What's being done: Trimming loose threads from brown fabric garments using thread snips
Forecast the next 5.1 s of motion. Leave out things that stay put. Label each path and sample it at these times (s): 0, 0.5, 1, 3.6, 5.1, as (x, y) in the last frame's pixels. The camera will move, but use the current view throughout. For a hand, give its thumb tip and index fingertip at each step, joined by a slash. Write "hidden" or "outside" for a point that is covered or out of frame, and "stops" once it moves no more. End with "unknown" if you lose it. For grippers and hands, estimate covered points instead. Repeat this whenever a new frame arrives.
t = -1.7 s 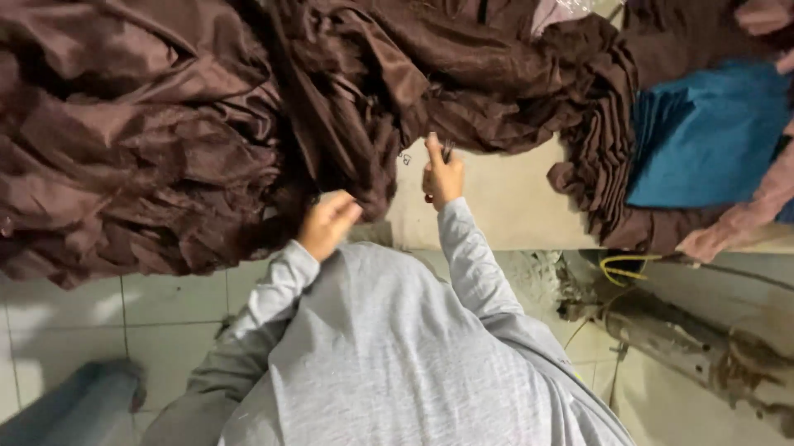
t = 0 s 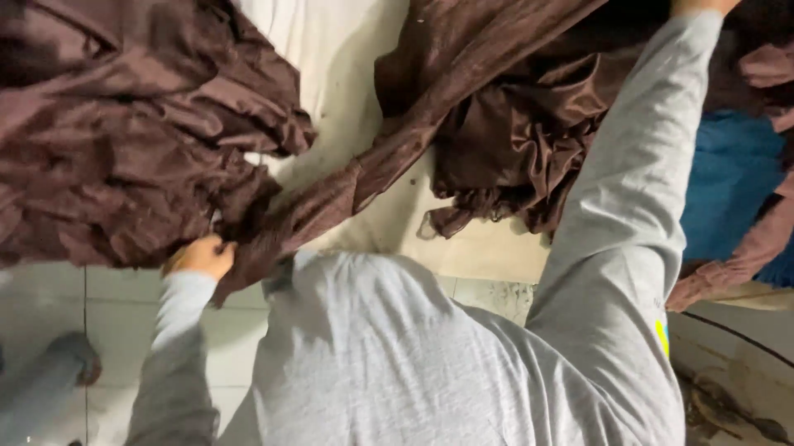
brown satin garment: (416, 124) (500, 102) (326, 182) (335, 223) (336, 202)
left hand: (235, 253)/(222, 247) (302, 182)/(305, 167) (83, 252)/(39, 238) (107, 223)/(105, 226) (292, 171)/(313, 149)
right hand: (592, 2)/(592, 7) (754, 91)/(752, 62) (403, 267)/(417, 283) (606, 260)/(617, 252) (341, 221)/(351, 225)

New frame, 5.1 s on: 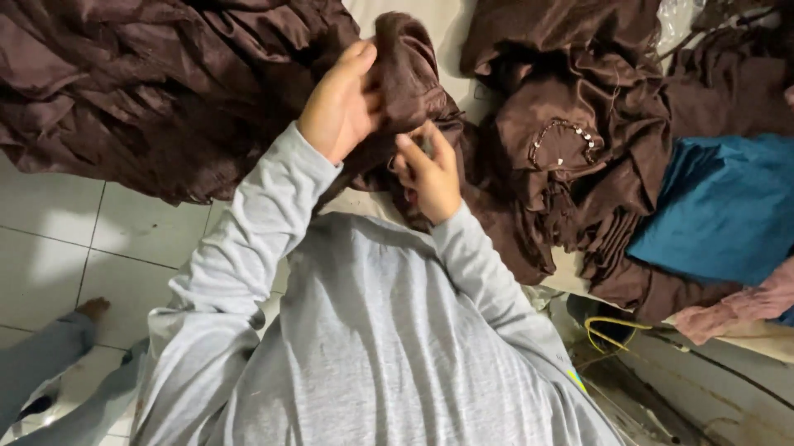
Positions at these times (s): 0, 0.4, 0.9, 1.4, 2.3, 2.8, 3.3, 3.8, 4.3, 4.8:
brown satin garment: (403, 111) (439, 154) (437, 153) (461, 173) (453, 172) (465, 151) (465, 151) (466, 147) (472, 147) (475, 143)
metal thread snips: (421, 145) (608, 146) (444, 198) (606, 205) (541, 195) (489, 187) (541, 186) (491, 209) (510, 187) (497, 190)
left hand: (375, 59)/(396, 47) (360, 171)/(345, 138) (390, 169)/(388, 155) (431, 185)/(431, 179) (414, 120)/(410, 127) (452, 164)/(437, 150) (463, 173)/(462, 154) (463, 184)/(472, 164) (467, 173)/(474, 152) (472, 181)/(479, 159)
right hand: (401, 138)/(409, 146) (589, 134)/(589, 150) (432, 203)/(433, 190) (595, 208)/(614, 197) (496, 226)/(487, 204) (461, 182)/(480, 155) (540, 193)/(540, 161) (469, 191)/(472, 185) (518, 199)/(533, 163) (495, 191)/(501, 182)

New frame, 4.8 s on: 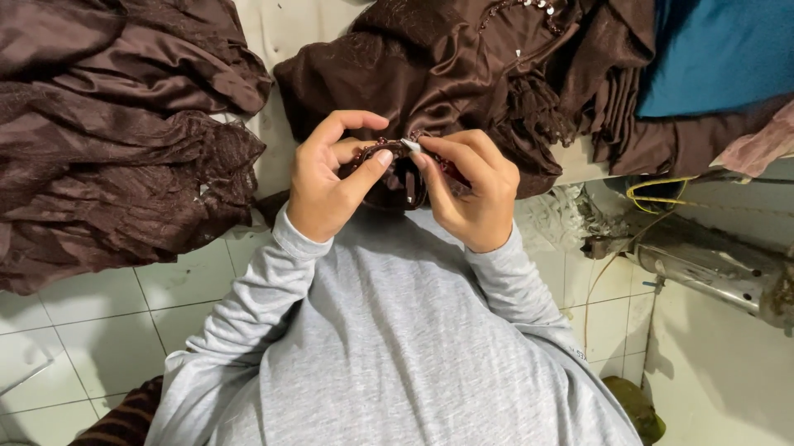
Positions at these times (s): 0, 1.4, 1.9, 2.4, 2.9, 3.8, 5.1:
brown satin garment: (372, 105) (374, 128) (366, 129) (351, 121) (342, 112) (347, 114) (348, 115)
metal thread snips: (419, 150) (489, 102) (475, 99) (460, 86) (455, 100) (403, 158) (395, 157)
left hand: (389, 150)/(386, 121) (325, 171)/(316, 160) (305, 146)/(304, 160) (366, 160)/(384, 208) (336, 133)/(346, 113) (362, 150)/(375, 136) (362, 163)/(378, 155)
right hand: (418, 151)/(419, 138) (469, 105)/(475, 116) (457, 105)/(469, 127) (438, 94)/(440, 106) (451, 98)/(437, 96) (391, 159)/(399, 141) (391, 155)/(391, 145)

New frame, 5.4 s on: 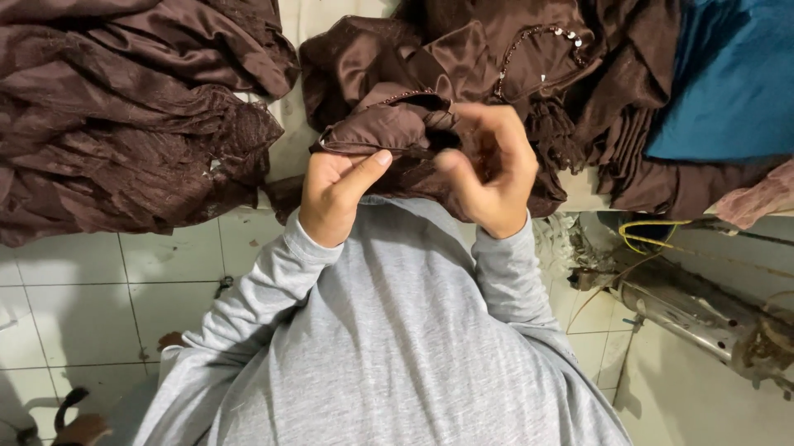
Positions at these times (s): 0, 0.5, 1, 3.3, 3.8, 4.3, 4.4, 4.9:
brown satin garment: (378, 111) (364, 118) (353, 136) (276, 136) (322, 68) (306, 55) (320, 60) (327, 78)
metal thread snips: (409, 182) (383, 215) (416, 134) hidden hidden hidden hidden (525, 153)
left hand: (391, 151)/(408, 144) (320, 114)/(334, 116) (305, 143)/(300, 159) (190, 127)/(97, 105) unknown
right hand: (439, 149)/(454, 109) (373, 213)/(367, 195) (397, 141)/(387, 132) (392, 141)/(408, 116) (594, 5)/(617, 7) outside (561, 53)/(598, 39) (512, 139)/(508, 134)

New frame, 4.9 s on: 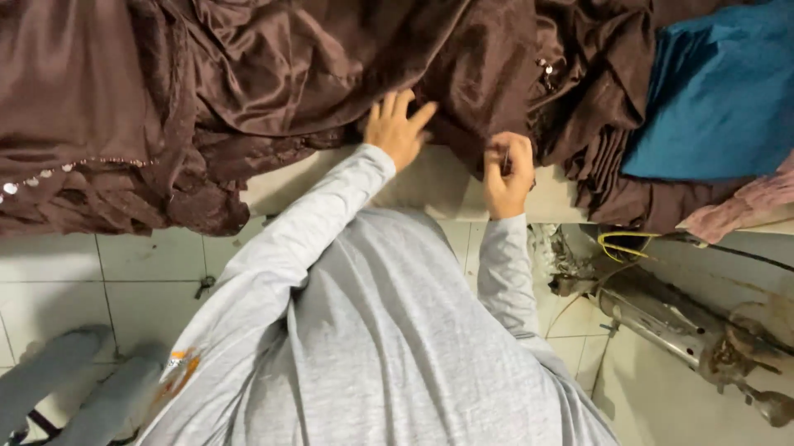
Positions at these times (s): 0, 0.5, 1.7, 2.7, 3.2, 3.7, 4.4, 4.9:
brown satin garment: (310, 81) (321, 80) (176, 56) (116, 58) (159, 62) (169, 61) (176, 94) (196, 88)
metal thread snips: (506, 161) (538, 123) (380, 118) (450, 137) (474, 143) (423, 149) (434, 179) (412, 197)
left hand: (420, 137)/(430, 104) (374, 70)/(374, 67) (300, 78)/(300, 92) (130, 52)/(140, 46) outside unknown
right hand: (494, 147)/(490, 142) (521, 110)/(518, 118) (335, 124)/(357, 119) (517, 143)/(512, 137) (458, 127)/(466, 135) (417, 121)/(418, 139) (420, 163)/(425, 179) (411, 186)/(414, 179)

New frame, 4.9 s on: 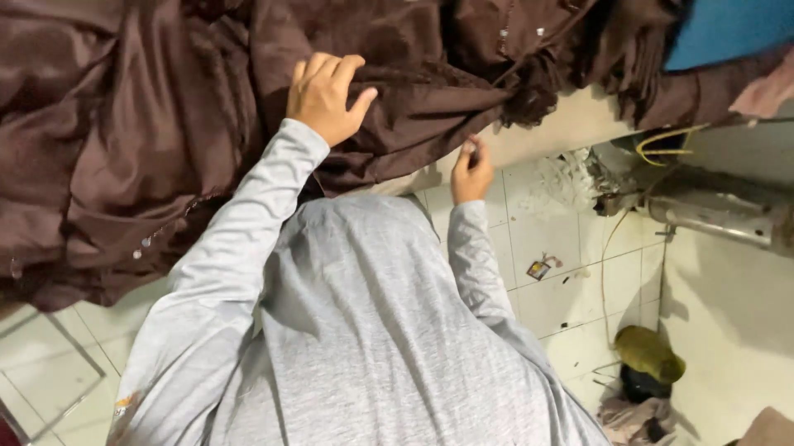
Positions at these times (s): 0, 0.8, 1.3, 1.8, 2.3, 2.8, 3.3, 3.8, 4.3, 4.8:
brown satin garment: (279, 105) (292, 91) (305, 81) (305, 101) (321, 153) (333, 166) (355, 175) (335, 148) (330, 143) (319, 146)
metal thread snips: (473, 154) (423, 221) (430, 201) (476, 145) (461, 175) (441, 163) (466, 167) (495, 125) (474, 132) (513, 119)
left hand: (371, 90)/(361, 66) (371, 111)/(366, 98) (373, 100)/(371, 96) (377, 102)/(374, 99) (379, 149)/(388, 145) (390, 189)/(395, 189) (382, 176)/(369, 172) (245, 189)/(235, 189) (427, 170)/(419, 129) (241, 146)/(244, 135)
right hand: (470, 144)/(470, 137) (415, 221)/(415, 214) (420, 200)/(420, 205) (463, 139)/(451, 140) (452, 181)/(453, 156) (419, 168)/(417, 157) (444, 163)/(450, 162) (481, 122)/(481, 124) (454, 145)/(455, 140) (497, 128)/(495, 116)

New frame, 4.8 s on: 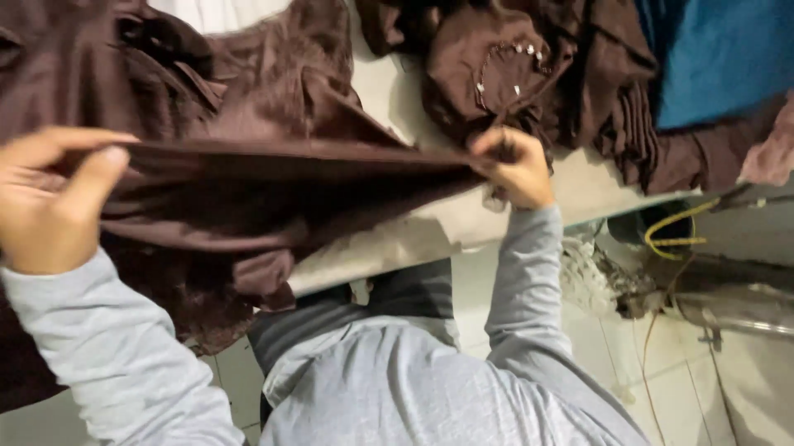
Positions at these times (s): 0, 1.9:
brown satin garment: (248, 161) (271, 181)
left hand: (121, 140)/(127, 127) (38, 194)/(23, 187)
right hand: (486, 162)/(480, 146) (477, 152)/(493, 120)

